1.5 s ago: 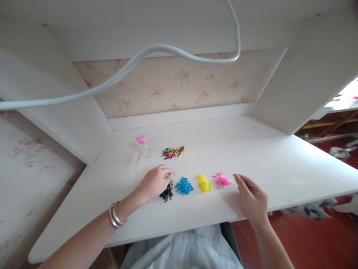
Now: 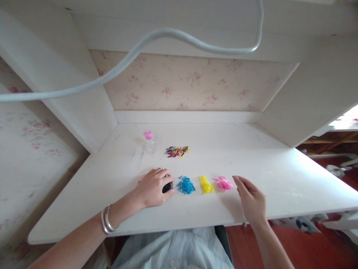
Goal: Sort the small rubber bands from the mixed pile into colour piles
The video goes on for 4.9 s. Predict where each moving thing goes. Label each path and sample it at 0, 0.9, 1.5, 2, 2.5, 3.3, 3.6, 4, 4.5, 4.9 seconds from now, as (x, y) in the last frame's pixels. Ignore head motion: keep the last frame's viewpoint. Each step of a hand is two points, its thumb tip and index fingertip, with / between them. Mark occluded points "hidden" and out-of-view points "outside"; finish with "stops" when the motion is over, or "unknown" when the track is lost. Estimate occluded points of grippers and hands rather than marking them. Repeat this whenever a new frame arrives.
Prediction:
yellow rubber band: hidden hidden (200, 170) (201, 179) (201, 173) stops
left hand: (173, 190)/(174, 185) (111, 191)/(112, 190) (109, 190)/(109, 185) (114, 191)/(113, 186) (120, 189)/(118, 186) (181, 159)/(180, 158) (181, 158)/(180, 159) (198, 172)/(197, 174) (187, 166)/(187, 169) (134, 184)/(135, 184)

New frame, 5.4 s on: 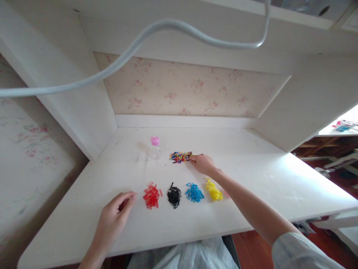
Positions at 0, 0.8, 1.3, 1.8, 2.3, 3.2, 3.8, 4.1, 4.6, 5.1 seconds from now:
black rubber band: (192, 160) (195, 162) (192, 158) (174, 184) hidden hidden hidden hidden hidden hidden
pink rubber band: hidden hidden hidden hidden hidden hidden (205, 167) (232, 183) hidden hidden
left hand: (135, 198)/(136, 193) (137, 198)/(139, 197) (138, 199)/(140, 198) (139, 199)/(140, 199) (139, 199)/(141, 198) (189, 164)/(189, 164) (206, 167)/(204, 169) (231, 183)/(229, 186) (231, 178)/(231, 181) (157, 186)/(159, 186)
right hand: (192, 160)/(189, 160) (199, 161)/(197, 165) (196, 158)/(194, 161) (179, 182)/(179, 188) (198, 175)/(196, 180) (253, 186)/(250, 184) (253, 186)/(249, 185) (253, 186)/(249, 185) (254, 186)/(249, 184) (244, 173)/(239, 173)

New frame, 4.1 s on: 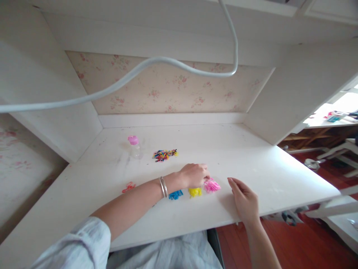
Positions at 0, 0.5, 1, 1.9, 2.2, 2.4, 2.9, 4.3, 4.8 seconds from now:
yellow rubber band: hidden hidden hidden (177, 154) (185, 158) (187, 164) (190, 176) hidden hidden
left hand: (207, 179)/(207, 182) (208, 173)/(209, 177) (126, 186)/(131, 186) (106, 200)/(110, 196) (108, 199)/(111, 196) (108, 199)/(112, 196) (112, 197)/(115, 195) (175, 158)/(174, 152) (174, 152)/(172, 152)
right hand: (230, 181)/(229, 179) (231, 180)/(229, 179) (220, 168)/(217, 168) (180, 155)/(180, 156) (188, 157)/(187, 160) (191, 162)/(189, 166) (194, 175)/(192, 181) (234, 170)/(233, 170) (233, 170)/(233, 170)

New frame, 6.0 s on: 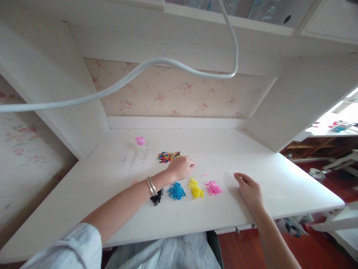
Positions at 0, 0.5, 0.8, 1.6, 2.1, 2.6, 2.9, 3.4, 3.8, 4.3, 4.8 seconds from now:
pink rubber band: hidden hidden hidden hidden hidden (176, 168) (209, 177) hidden hidden hidden hidden
left hand: (194, 166)/(194, 170) (111, 186)/(113, 184) (104, 195)/(107, 193) (108, 194)/(110, 192) (107, 194)/(110, 192) (109, 194)/(111, 193) (111, 195)/(113, 194) (122, 190)/(124, 190) (154, 169)/(156, 171) (162, 160)/(162, 161) (160, 157)/(160, 159)
right hand: (236, 175)/(235, 175) (227, 174)/(227, 174) (207, 170)/(203, 174) (181, 169)/(181, 170) (165, 163)/(167, 164) (180, 165)/(179, 168) (213, 176)/(211, 178) (223, 174)/(222, 174) (230, 178)/(231, 179) (228, 178)/(228, 179) (228, 179)/(228, 179)

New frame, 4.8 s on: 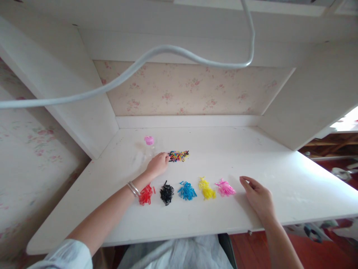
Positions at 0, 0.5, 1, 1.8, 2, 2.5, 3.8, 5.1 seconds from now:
red rubber band: (169, 158) (147, 177) hidden hidden hidden hidden hidden hidden
left hand: (168, 157)/(169, 158) (146, 177)/(146, 182) (131, 191)/(134, 191) (127, 198)/(131, 196) (128, 198)/(131, 197) (128, 198)/(131, 196) (127, 197)/(131, 197) (156, 185)/(156, 190)
right hand: (242, 179)/(240, 180) (233, 175)/(233, 176) (181, 160)/(181, 159) (178, 159)/(178, 157) (178, 158)/(177, 157) (179, 159)/(180, 158) (152, 183)/(156, 190) (232, 195)/(230, 194)

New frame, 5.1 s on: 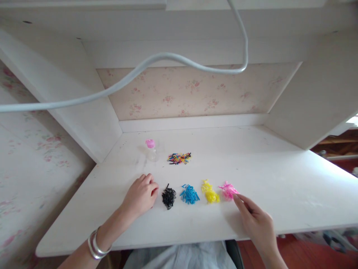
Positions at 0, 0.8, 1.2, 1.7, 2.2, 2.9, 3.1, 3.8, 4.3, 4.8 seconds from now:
red rubber band: hidden hidden (179, 159) (158, 176) hidden hidden hidden hidden hidden hidden
yellow rubber band: hidden hidden hidden hidden hidden (189, 160) (192, 161) (196, 165) (206, 179) hidden
left hand: (157, 188)/(158, 193) (183, 162)/(182, 163) (180, 159)/(180, 162) (155, 177)/(156, 178) (140, 191)/(144, 189) (129, 199)/(133, 194) (130, 199)/(133, 195) (131, 199)/(134, 196) (134, 195)/(137, 193) (172, 177)/(175, 179)
right hand: (236, 198)/(235, 197) (236, 200)/(233, 199) (235, 200)/(233, 199) (234, 195)/(231, 194) (192, 167)/(192, 167) (192, 159)/(192, 162) (195, 159)/(195, 162) (198, 165)/(198, 167) (211, 179)/(210, 183) (217, 182)/(208, 179)

